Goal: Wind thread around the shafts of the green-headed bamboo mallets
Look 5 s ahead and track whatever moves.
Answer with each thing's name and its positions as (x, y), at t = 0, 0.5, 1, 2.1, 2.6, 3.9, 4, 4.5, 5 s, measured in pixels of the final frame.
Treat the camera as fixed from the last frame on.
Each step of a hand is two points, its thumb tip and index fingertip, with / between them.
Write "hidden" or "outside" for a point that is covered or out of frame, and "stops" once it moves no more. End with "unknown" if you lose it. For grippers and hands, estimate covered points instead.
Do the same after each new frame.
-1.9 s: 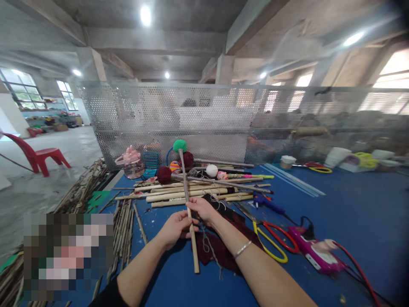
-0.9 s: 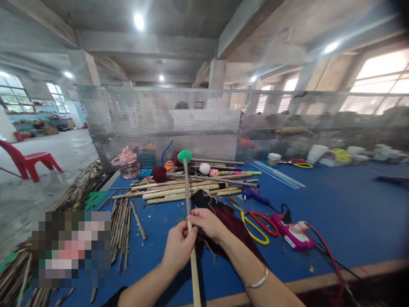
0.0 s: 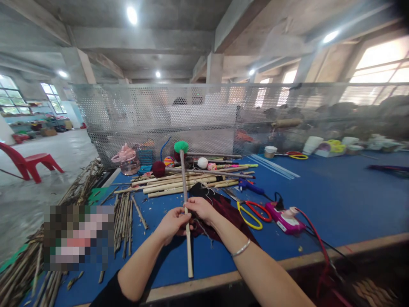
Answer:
green-headed bamboo mallet: (186, 206) (182, 203) (186, 201) (183, 196) stops
grey thread: (201, 228) (197, 227) (200, 226) (198, 222) stops
left hand: (194, 214)/(190, 216) (189, 210)/(189, 213) (192, 209)/(190, 213) (190, 207)/(188, 206) (189, 205)/(189, 207) (189, 206)/(189, 207) (190, 207)/(186, 208) (190, 206)/(187, 208) (189, 207)/(190, 208)
right hand: (184, 204)/(186, 208) (179, 200)/(182, 204) (184, 198)/(185, 203) (180, 195)/(185, 200) (181, 194)/(182, 198) (181, 196)/(184, 198) (180, 196)/(184, 199) (180, 196)/(183, 199) (186, 198)/(182, 198)

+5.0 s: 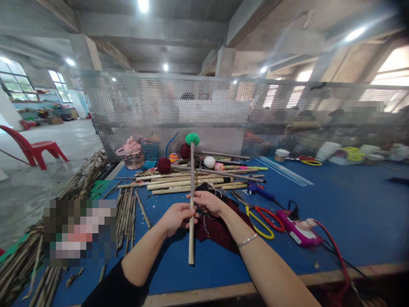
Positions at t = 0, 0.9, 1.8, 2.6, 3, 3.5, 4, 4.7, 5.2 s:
green-headed bamboo mallet: (192, 196) (194, 200) (195, 209) (188, 217) (190, 213) stops
grey thread: (205, 223) (204, 212) (205, 219) hidden hidden hidden hidden hidden hidden
left hand: (197, 209)/(197, 210) (198, 208)/(193, 209) (202, 215)/(202, 217) (198, 224)/(191, 231) (198, 222)/(193, 228) (198, 217)/(190, 220) (198, 220)/(190, 220) (198, 216)/(194, 220) (195, 216)/(192, 219)
right hand: (193, 199)/(189, 198) (193, 197)/(196, 198) (191, 204)/(194, 209) (183, 214)/(187, 218) (186, 209)/(190, 214) (185, 205)/(191, 210) (184, 206)/(189, 209) stops

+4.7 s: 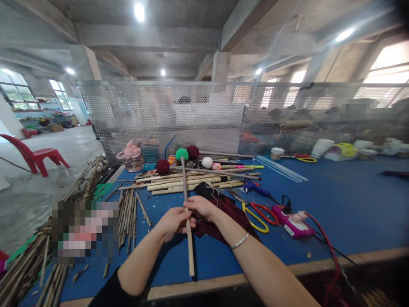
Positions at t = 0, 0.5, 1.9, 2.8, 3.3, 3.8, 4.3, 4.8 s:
left hand: (195, 212)/(192, 216) (193, 212)/(190, 216) (194, 216)/(192, 219) (192, 213)/(189, 216) (193, 213)/(190, 217) (194, 214)/(189, 218) (195, 218)/(190, 221) (189, 193)/(183, 201)

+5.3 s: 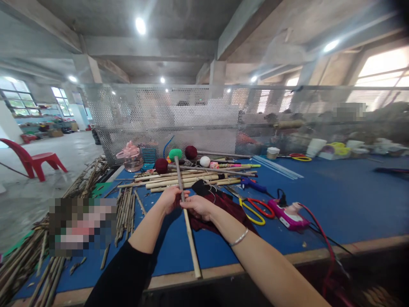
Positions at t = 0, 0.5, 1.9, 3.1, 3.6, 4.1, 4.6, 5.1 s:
left hand: (183, 192)/(185, 189) (181, 175)/(182, 183) (191, 199)/(190, 213) (195, 220)/(193, 223) (193, 222)/(191, 224) (190, 221)/(190, 223) (188, 222)/(190, 224) (186, 220)/(184, 216)

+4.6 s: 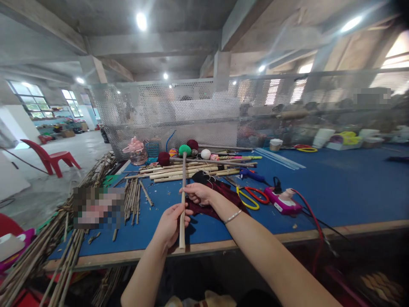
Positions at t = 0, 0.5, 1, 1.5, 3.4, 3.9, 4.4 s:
green-headed bamboo mallet: (183, 195) (183, 196) (184, 197) (183, 197) (175, 196) stops
left hand: (186, 204)/(187, 207) (184, 203)/(183, 200) (186, 203)/(187, 201) (185, 204)/(185, 202) (179, 204)/(178, 199) stops

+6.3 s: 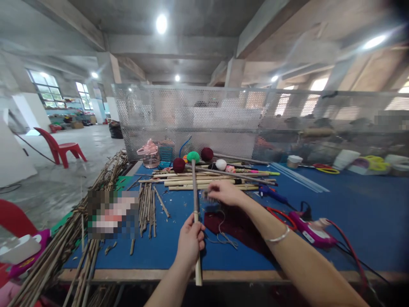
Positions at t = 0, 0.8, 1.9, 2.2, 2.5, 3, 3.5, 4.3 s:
green-headed bamboo mallet: (196, 212) (204, 213) (194, 207) (195, 207) (200, 206) (203, 206) (200, 201) (205, 199)
grey thread: (210, 197) (218, 238) (214, 228) (216, 233) (222, 236) (223, 236) (224, 234) (227, 231)
left hand: (202, 220)/(198, 213) (210, 225)/(208, 219) (200, 217)/(197, 208) (200, 212)/(199, 211) (202, 210)/(205, 213) (212, 219)/(208, 220) (210, 209)/(203, 214) (214, 205)/(209, 209)
right hand: (210, 192)/(208, 191) (202, 204)/(201, 212) (189, 202)/(193, 206) (195, 206)/(199, 209) (200, 204)/(201, 208) (201, 203)/(206, 208) (195, 200)/(202, 205) (204, 197)/(206, 201)

